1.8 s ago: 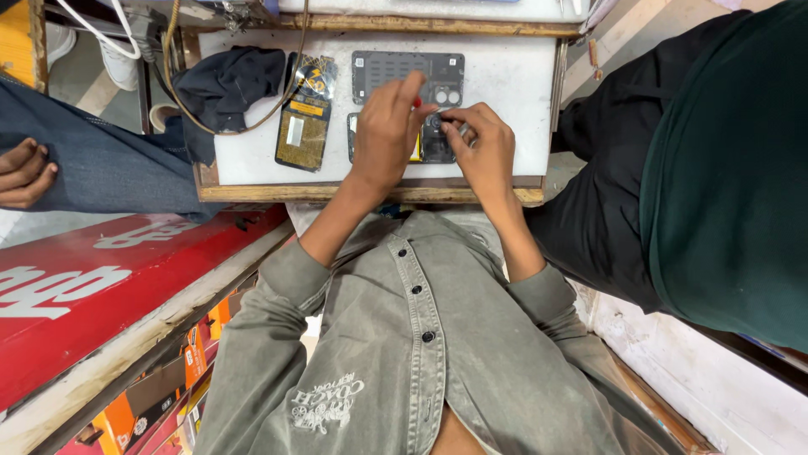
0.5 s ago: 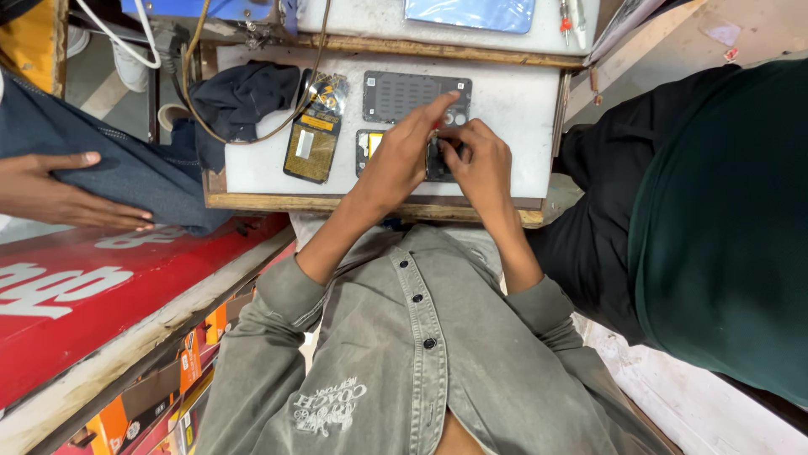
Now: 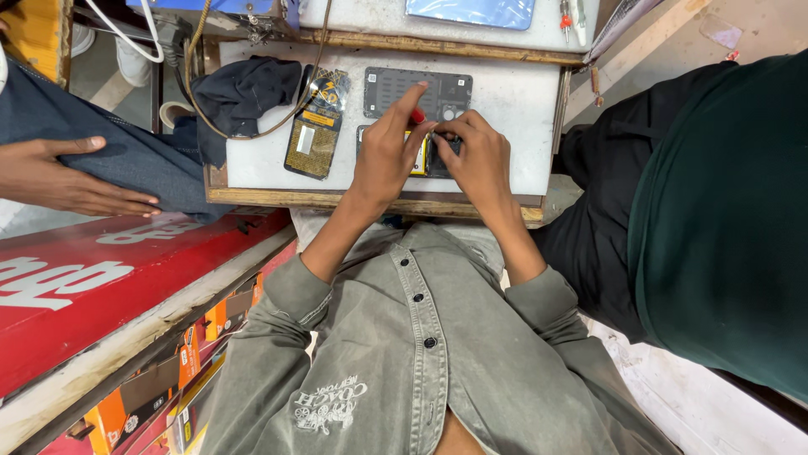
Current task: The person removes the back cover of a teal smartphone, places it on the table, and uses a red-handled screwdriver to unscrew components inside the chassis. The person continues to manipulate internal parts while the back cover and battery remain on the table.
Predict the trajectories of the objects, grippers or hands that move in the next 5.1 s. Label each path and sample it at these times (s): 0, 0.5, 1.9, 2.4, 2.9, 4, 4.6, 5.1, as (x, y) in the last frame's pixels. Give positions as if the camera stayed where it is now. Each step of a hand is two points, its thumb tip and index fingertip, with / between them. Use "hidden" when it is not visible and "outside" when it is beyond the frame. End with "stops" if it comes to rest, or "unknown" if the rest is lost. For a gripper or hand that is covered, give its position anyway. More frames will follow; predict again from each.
red-handled screwdriver: (418, 118) (405, 125) hidden hidden hidden hidden hidden (445, 145)
left hand: (432, 125)/(423, 80) (420, 132)/(401, 92) (435, 159)/(457, 130) (441, 164)/(467, 127) (435, 160)/(460, 115) (431, 159)/(452, 110) (431, 147)/(454, 105) (427, 156)/(455, 103)
right hand: (437, 140)/(440, 131) (437, 130)/(444, 127) (439, 90)/(441, 77) (436, 86)/(437, 68) (477, 102)/(476, 94) (454, 154)/(451, 142) (455, 144)/(454, 146) (456, 151)/(452, 142)

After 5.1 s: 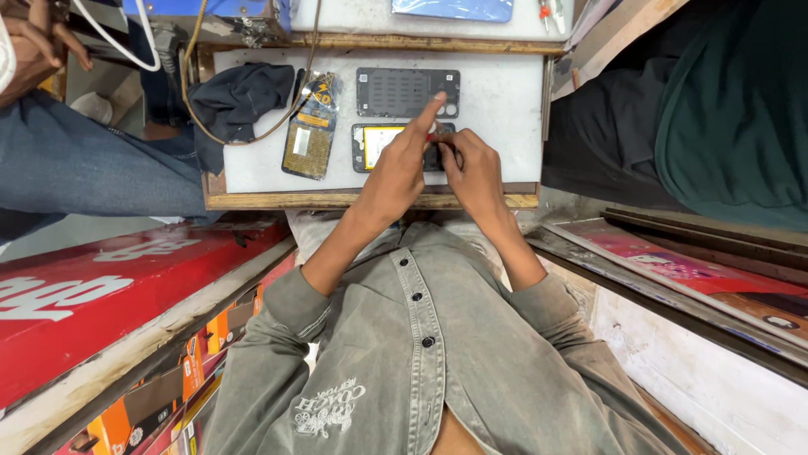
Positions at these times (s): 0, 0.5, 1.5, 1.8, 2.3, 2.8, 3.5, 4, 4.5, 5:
red-handled screwdriver: (432, 138) (405, 129) (372, 137) (384, 147) (412, 155) hidden hidden hidden hidden hidden
left hand: (415, 151)/(438, 95) (415, 134)/(399, 94) (383, 144)/(354, 100) (397, 154)/(377, 113) (411, 165)/(415, 126) (423, 168)/(436, 139) (422, 160)/(428, 128) (428, 163)/(434, 136) (420, 169)/(437, 126) (420, 165)/(428, 127)
right hand: (443, 146)/(439, 138) (428, 151)/(431, 143) (423, 89)/(426, 90) (424, 87)/(426, 86) (470, 137)/(471, 134) (473, 138)/(473, 134) (471, 139)/(470, 135) (464, 140)/(463, 135) (460, 142)/(460, 137) (442, 159)/(437, 150)

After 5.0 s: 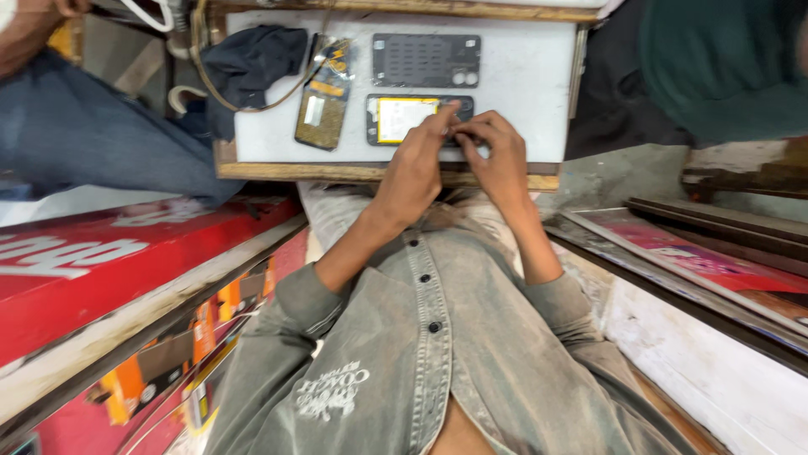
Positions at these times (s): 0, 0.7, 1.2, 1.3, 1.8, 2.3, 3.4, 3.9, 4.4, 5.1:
red-handled screwdriver: hidden (432, 132) (416, 124) (411, 122) (409, 119) (391, 111) (432, 125) hidden hidden hidden
left hand: (438, 141)/(449, 100) (444, 136)/(442, 97) (433, 128)/(414, 91) (428, 129)/(405, 92) (426, 124)/(402, 88) (411, 115)/(381, 82) (424, 137)/(438, 84) (435, 146)/(465, 99) (448, 129)/(456, 86) (441, 136)/(460, 84)
right hand: (461, 136)/(457, 125) (460, 138)/(457, 124) (449, 147)/(450, 136) (445, 148)/(447, 140) (447, 147)/(450, 138) (459, 69)/(458, 73) (492, 112)/(490, 109) (488, 115)/(485, 111) (486, 115)/(484, 111) (468, 125)/(466, 117)

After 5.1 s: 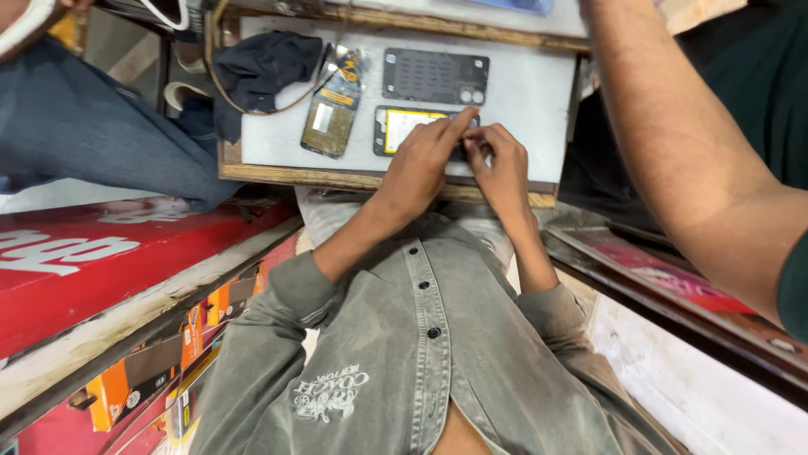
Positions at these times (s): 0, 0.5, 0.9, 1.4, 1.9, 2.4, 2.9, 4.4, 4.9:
red-handled screwdriver: hidden hidden (446, 139) (449, 136) (452, 133) (420, 125) (401, 124) (449, 105) hidden
left hand: (444, 152)/(466, 104) (440, 154)/(464, 119) (443, 148)/(452, 116) (448, 146)/(451, 129) (446, 145)/(453, 122) (434, 133)/(416, 90) (421, 131)/(397, 91) (449, 116)/(454, 63) (465, 136)/(492, 93)
right hand: (468, 142)/(467, 134) (468, 148)/(471, 139) (468, 149)/(467, 139) (466, 150)/(469, 143) (461, 155)/(466, 145) (449, 153)/(453, 145) (453, 153)/(456, 143) (466, 174)/(462, 155) (469, 176)/(463, 157)

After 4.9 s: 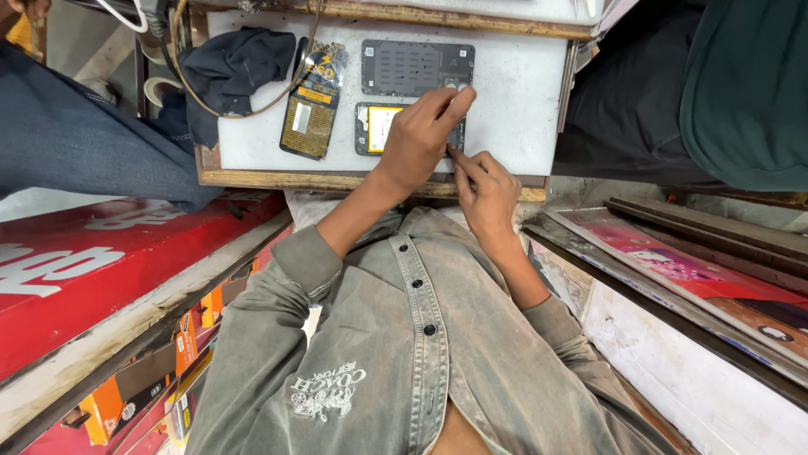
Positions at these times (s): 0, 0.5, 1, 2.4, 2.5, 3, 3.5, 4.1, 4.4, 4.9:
red-handled screwdriver: hidden hidden hidden (445, 92) (448, 95) (407, 81) (385, 95) (362, 102) (371, 104) (455, 96)
left hand: (452, 125)/(477, 80) (450, 122)/(483, 78) (455, 107)/(467, 59) (443, 106)/(456, 49) (442, 105)/(459, 51) (425, 88)/(404, 43) (408, 101)/(378, 63) (385, 103)/(350, 69) (392, 108)/(362, 67) (449, 107)/(462, 50)
right hand: (458, 166)/(451, 147) (458, 170)/(453, 156) (459, 168)/(453, 153) (457, 122)/(455, 106) (457, 121)/(456, 106) (450, 114)/(453, 109) (465, 109)/(469, 103) (440, 67)/(445, 57) (445, 54)/(441, 43) (463, 154)/(467, 138)

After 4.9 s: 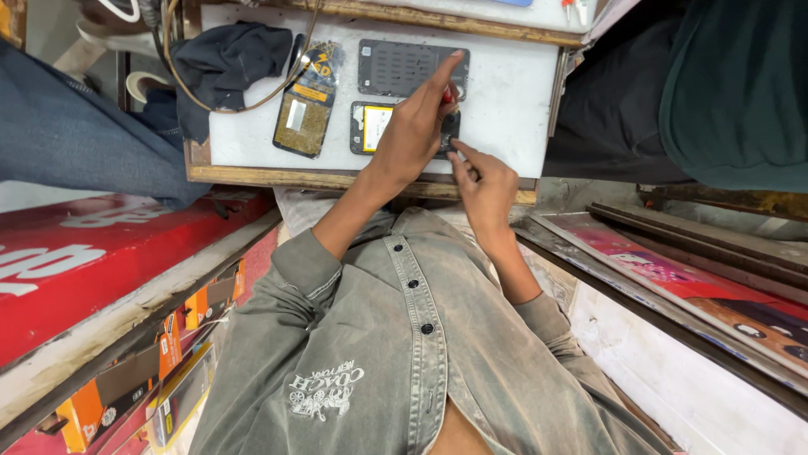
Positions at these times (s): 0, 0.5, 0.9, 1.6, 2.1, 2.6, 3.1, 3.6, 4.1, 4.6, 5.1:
red-handled screwdriver: (448, 97) (452, 103) hidden hidden hidden hidden hidden hidden (439, 84) (401, 97) (401, 100)
left hand: (442, 109)/(456, 52) (440, 118)/(468, 59) (457, 125)/(492, 76) (462, 111)/(482, 53) (465, 115)/(489, 62) (459, 122)/(487, 61) (456, 116)/(481, 57) (451, 116)/(481, 52) (456, 94)/(448, 44) (425, 102)/(399, 68) (426, 104)/(397, 76)
right hand: (454, 156)/(458, 140) (448, 157)/(450, 140) (455, 160)/(456, 161) (454, 159)/(453, 154) (455, 163)/(459, 167) (458, 156)/(460, 154) (469, 130)/(466, 120) (466, 126)/(462, 111) (461, 121)/(460, 106) (463, 119)/(461, 111) (462, 114)/(467, 108)

